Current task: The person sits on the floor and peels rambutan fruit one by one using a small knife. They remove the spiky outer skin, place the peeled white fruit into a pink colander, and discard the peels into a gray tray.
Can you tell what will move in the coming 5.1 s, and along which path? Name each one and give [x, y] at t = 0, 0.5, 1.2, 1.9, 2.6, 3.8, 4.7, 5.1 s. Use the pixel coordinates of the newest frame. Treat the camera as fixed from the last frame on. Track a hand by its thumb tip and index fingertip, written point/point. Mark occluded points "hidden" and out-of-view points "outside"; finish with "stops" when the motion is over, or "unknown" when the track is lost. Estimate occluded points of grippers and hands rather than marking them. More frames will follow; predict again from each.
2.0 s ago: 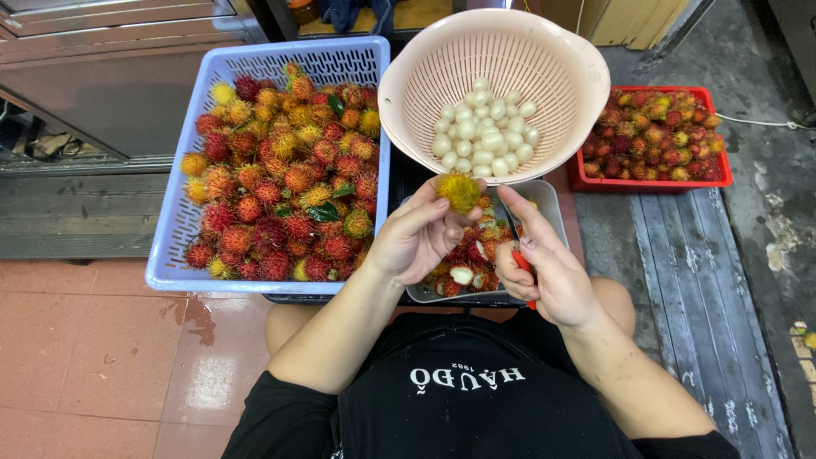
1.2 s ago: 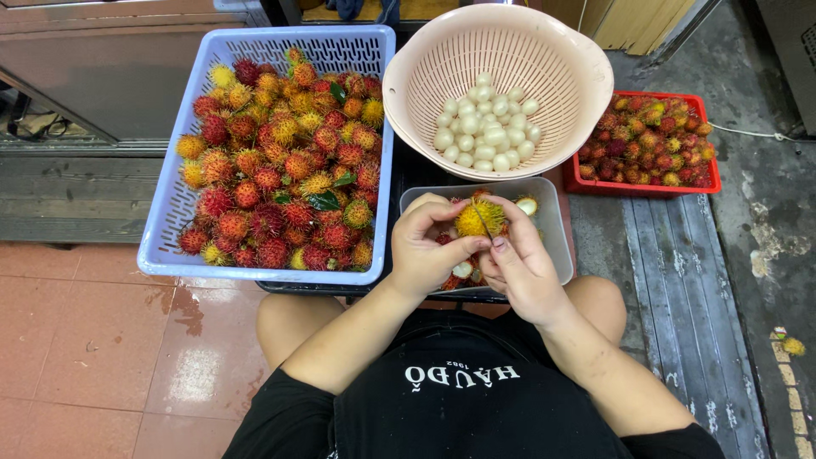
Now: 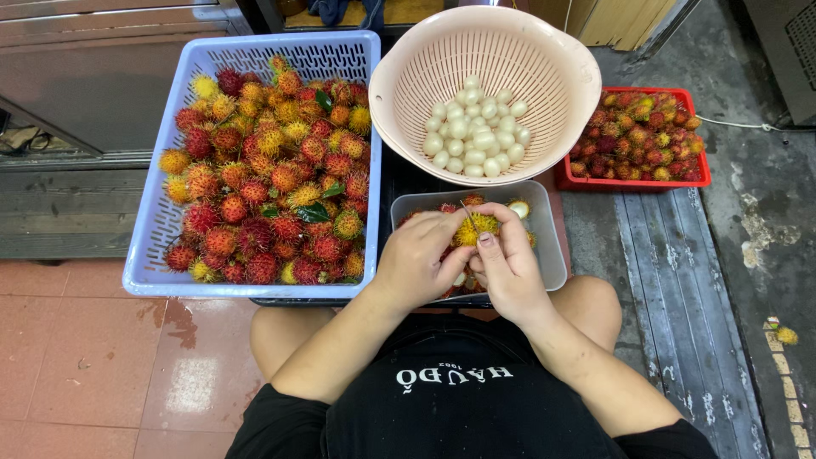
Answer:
small knife with red handle: [472, 224] [495, 249] [504, 227] [495, 205] [486, 148] [554, 210] [490, 223] hidden
yellow rambutan: [477, 231] [479, 238] [445, 176] [462, 192] [451, 134] hidden hidden hidden
orange-red rambutan: hidden hidden hidden hidden hidden hidden [457, 188] [474, 205]
left hand: [472, 248]/[465, 210] [475, 250]/[480, 231] [423, 184]/[447, 167] [452, 209]/[468, 171] [453, 145]/[442, 127] [361, 162]/[342, 135] [451, 206]/[450, 170] [471, 222]/[458, 191]
right hand: [482, 238]/[475, 211] [501, 239]/[480, 221] [512, 230]/[505, 196] [514, 221]/[506, 204] [500, 158]/[498, 148] [524, 224]/[539, 189] [493, 233]/[483, 174] [490, 225]/[482, 187]

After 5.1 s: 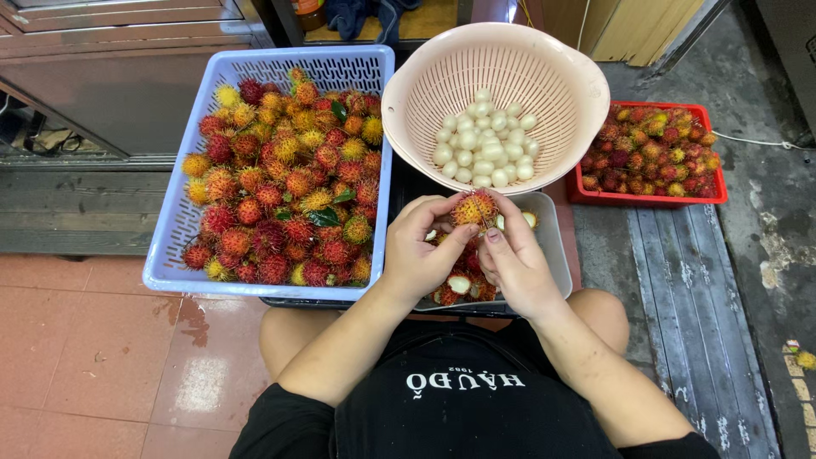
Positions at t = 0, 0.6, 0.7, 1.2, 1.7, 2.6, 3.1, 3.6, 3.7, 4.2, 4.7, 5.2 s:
small knife with red handle: hidden hidden hidden hidden hidden [514, 250] [501, 158] [565, 155] [561, 165] [536, 236] [490, 229] [501, 249]
orange-red rambutan: [476, 210] [484, 222] [485, 224] [483, 220] [483, 225] [461, 195] [479, 146] [440, 214] hidden hidden hidden hidden
red rambutan: hidden hidden hidden hidden hidden hidden hidden hidden hidden [326, 149] [437, 173] [477, 207]
left hand: [471, 227]/[460, 196] [467, 226]/[482, 212] [466, 225]/[482, 213] [476, 237]/[472, 196] [480, 242]/[475, 206] [451, 189]/[465, 186] [480, 159]/[484, 132] [437, 222]/[446, 208] [422, 254]/[438, 236] [328, 167]/[327, 142] [426, 191]/[434, 154] [472, 226]/[465, 196]
right hand: [491, 230]/[484, 194] [487, 236]/[489, 202] [489, 238]/[489, 199] [492, 236]/[488, 204] [489, 233]/[485, 207] [520, 241]/[510, 211] [503, 178]/[493, 179] [556, 161]/[568, 148] [546, 173]/[560, 154] [512, 243]/[513, 210] [496, 238]/[475, 194] [501, 231]/[484, 189]

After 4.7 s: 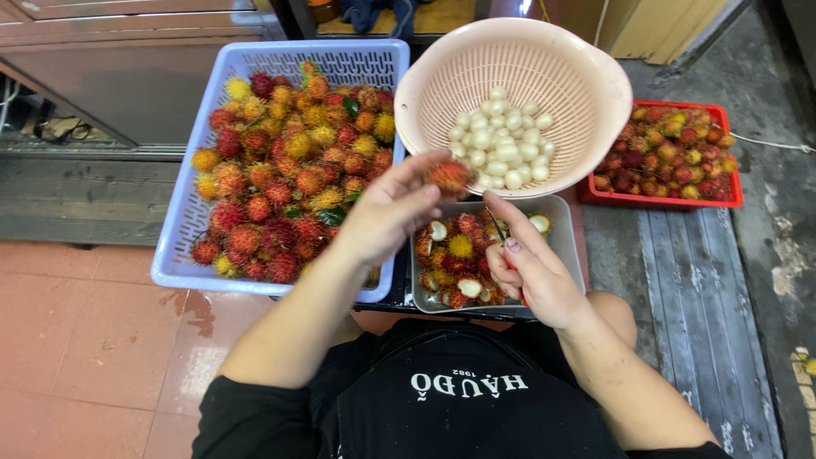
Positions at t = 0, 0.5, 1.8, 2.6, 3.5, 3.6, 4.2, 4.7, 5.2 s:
small knife with red handle: [502, 236] [513, 256] hidden [543, 270] [523, 204] [523, 197] [523, 188] [533, 144] [570, 171]
red rambutan: [449, 176] [489, 213] [491, 229] [493, 244] [491, 174] [491, 166] [503, 166] [471, 131] hidden
left hand: [437, 195]/[446, 156] [483, 232]/[477, 201] [484, 246]/[480, 217] [486, 245]/[500, 235] [483, 167]/[491, 156] [482, 158]/[489, 150] [500, 165]/[506, 151] [481, 137]/[469, 118] [515, 276]/[519, 231]
right hand: [508, 245]/[488, 199] [513, 238]/[496, 193] [498, 244]/[494, 210] [539, 247]/[507, 233] [538, 222]/[534, 206] [537, 215]/[534, 198] [538, 203]/[530, 188] [550, 163]/[548, 165] [591, 190]/[583, 188]

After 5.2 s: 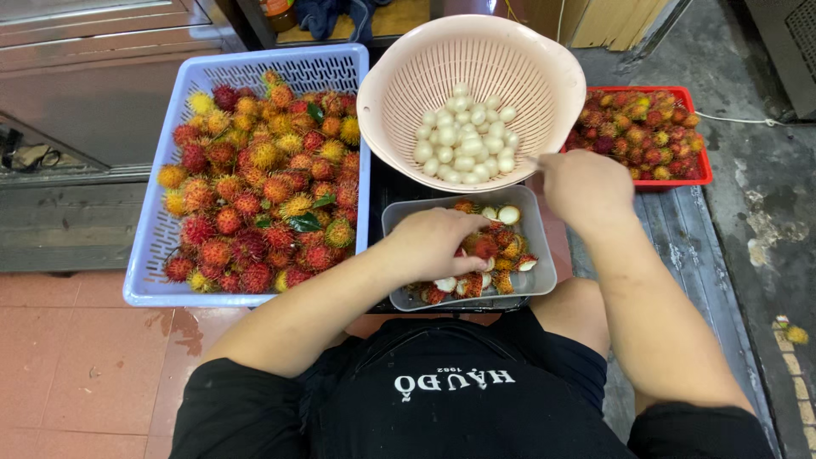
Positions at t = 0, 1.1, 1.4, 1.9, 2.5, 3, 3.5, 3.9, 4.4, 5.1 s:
small knife with red handle: [533, 161] [506, 252] [460, 238] [475, 247] [471, 246] [485, 249] [499, 251] [509, 253] [489, 253] [465, 213]
yellow-orange rambutan: hidden hidden [395, 185] [460, 224] [460, 232] [462, 234] [464, 241] [453, 235] [451, 203] [460, 217]
left hand: [485, 267]/[487, 222] [313, 127]/[310, 98] [390, 199]/[386, 172] [456, 245]/[448, 203] [457, 254]/[445, 229] [454, 250]/[457, 224] [460, 260]/[456, 223] [447, 238]/[463, 214] [456, 219]/[442, 185] [460, 234]/[450, 202]
right hand: [554, 177]/[548, 176] [495, 260]/[488, 241] [470, 254]/[447, 222] [482, 249]/[471, 202] [474, 249]/[466, 213] [472, 254]/[470, 209] [480, 254]/[465, 222] [507, 235]/[483, 232] [490, 244]/[478, 201] [473, 226]/[464, 202]

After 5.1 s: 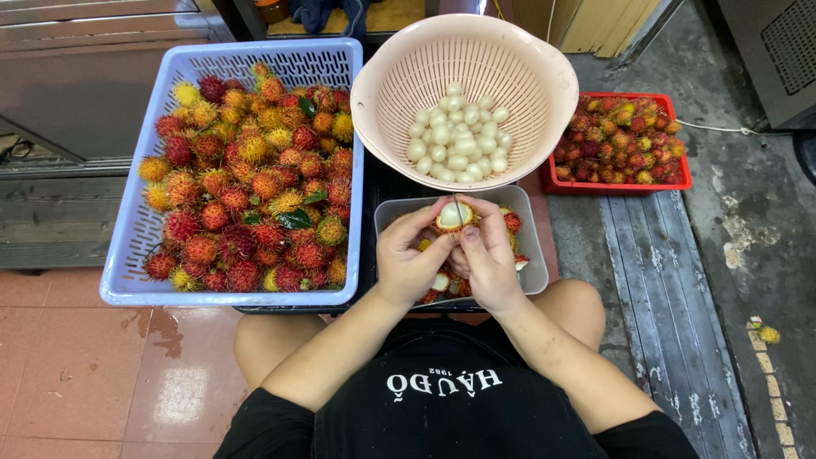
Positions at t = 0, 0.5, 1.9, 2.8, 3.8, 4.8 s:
small knife with red handle: [459, 214] [482, 227] [473, 134] [566, 273] [494, 247] hidden
yellow-orange rambutan: [454, 218] [456, 212] [446, 117] hidden hidden hidden
reddish rambutan: hidden hidden hidden [294, 169] [428, 215] [461, 224]
left hand: [454, 235]/[444, 202] [447, 222]/[451, 197] [452, 131]/[448, 101] [314, 186]/[313, 162] [424, 219]/[438, 187] [451, 236]/[449, 211]
right hand: [468, 227]/[458, 203] [492, 213]/[470, 201] [480, 152]/[477, 148] [544, 278]/[549, 235] [501, 268]/[482, 231] [474, 246]/[470, 205]

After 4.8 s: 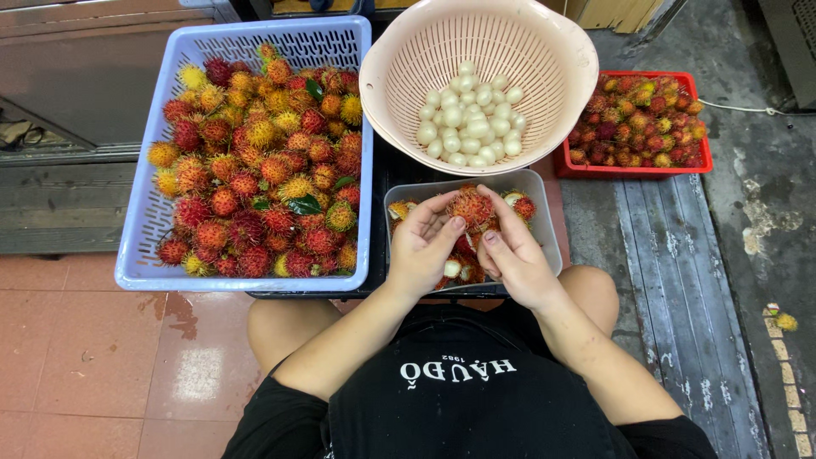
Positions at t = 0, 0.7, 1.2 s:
left hand: [460, 223]/[458, 196] [472, 230]/[464, 200] [472, 232]/[479, 208]

